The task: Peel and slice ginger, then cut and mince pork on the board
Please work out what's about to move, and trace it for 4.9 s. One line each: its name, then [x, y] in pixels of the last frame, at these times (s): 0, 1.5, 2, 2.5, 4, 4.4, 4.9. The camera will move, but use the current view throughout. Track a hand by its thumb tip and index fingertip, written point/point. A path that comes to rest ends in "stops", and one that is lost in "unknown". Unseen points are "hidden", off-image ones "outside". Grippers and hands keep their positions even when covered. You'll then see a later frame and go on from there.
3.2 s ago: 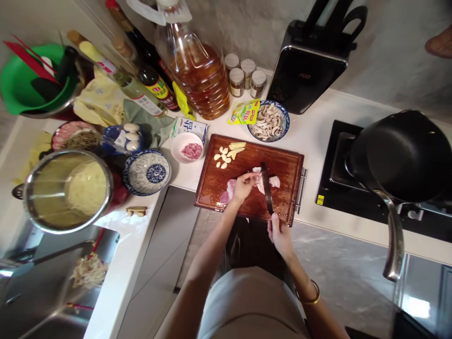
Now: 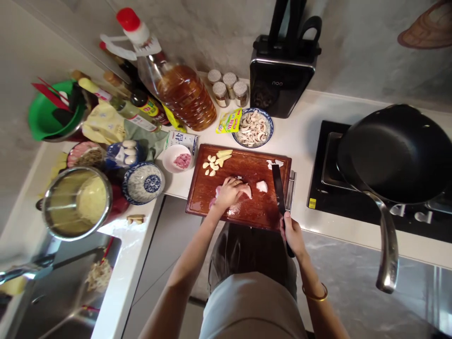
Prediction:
black kitchen knife: [279, 193] outside outside hidden [244, 202] [236, 199] [238, 195]
lean pink pork piece: [215, 198] [215, 198] [215, 198] [215, 198] [226, 196] [223, 197] [221, 197]
pale strip of pork skin and fat: [246, 190] outside hidden hidden hidden hidden hidden
left hand: [243, 191]/[248, 188] outside outside outside [231, 200]/[234, 193] stops
right hand: [287, 214]/[282, 228] outside outside unknown

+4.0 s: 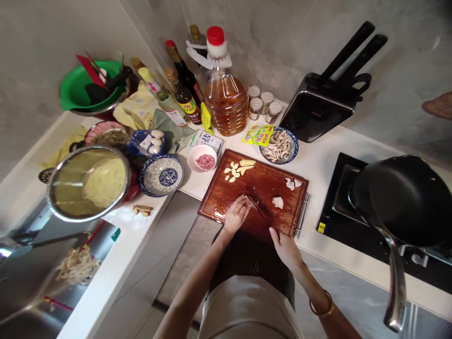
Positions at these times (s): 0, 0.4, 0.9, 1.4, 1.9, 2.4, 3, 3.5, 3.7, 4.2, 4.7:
black kitchen knife: [261, 215] [252, 210] [255, 206] [259, 206] [264, 212] [259, 211] [256, 198] [261, 209] [262, 210] [254, 202] [260, 206]
right hand: [271, 230]/[268, 225] [263, 229]/[265, 227] [265, 227]/[267, 229] [268, 223]/[268, 223] [275, 231]/[273, 230] [270, 229]/[271, 227] [267, 217]/[266, 220] [271, 228]/[269, 223] [270, 226]/[268, 224] [266, 223]/[265, 227] [268, 226]/[266, 222]

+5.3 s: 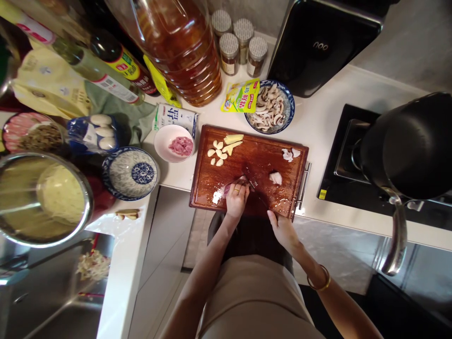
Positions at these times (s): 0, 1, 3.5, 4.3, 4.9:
black kitchen knife: [258, 192] [258, 185] hidden [248, 186] [251, 190]

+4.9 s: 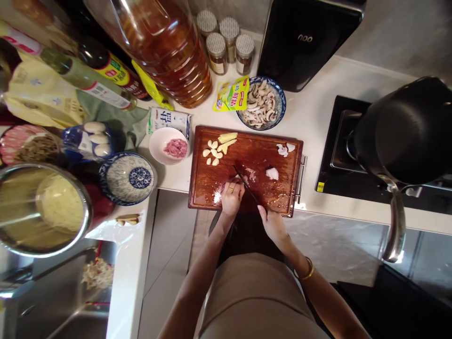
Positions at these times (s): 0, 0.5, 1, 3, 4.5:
black kitchen knife: [249, 187] hidden hidden hidden [256, 194]

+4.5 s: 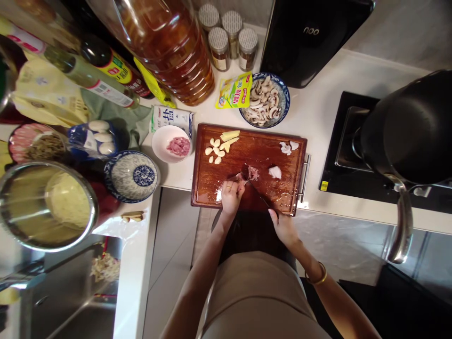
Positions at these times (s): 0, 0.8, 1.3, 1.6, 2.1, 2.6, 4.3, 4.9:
black kitchen knife: [259, 193] [247, 184] [248, 187] [241, 179] [258, 183] [248, 184] [264, 174] [252, 185]
right hand: [272, 211]/[272, 209] [261, 205]/[261, 199] [259, 206]/[260, 200] [255, 201]/[259, 201] [268, 203]/[266, 201] [257, 203]/[259, 199] [275, 196]/[270, 210] [261, 207]/[260, 202]

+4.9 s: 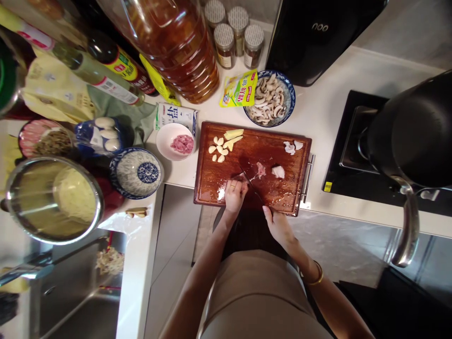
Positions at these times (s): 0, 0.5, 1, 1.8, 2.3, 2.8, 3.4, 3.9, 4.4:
black kitchen knife: [254, 184] [244, 178] [244, 179] [244, 180] [258, 177] [254, 182] [249, 186] [258, 172] [264, 172]

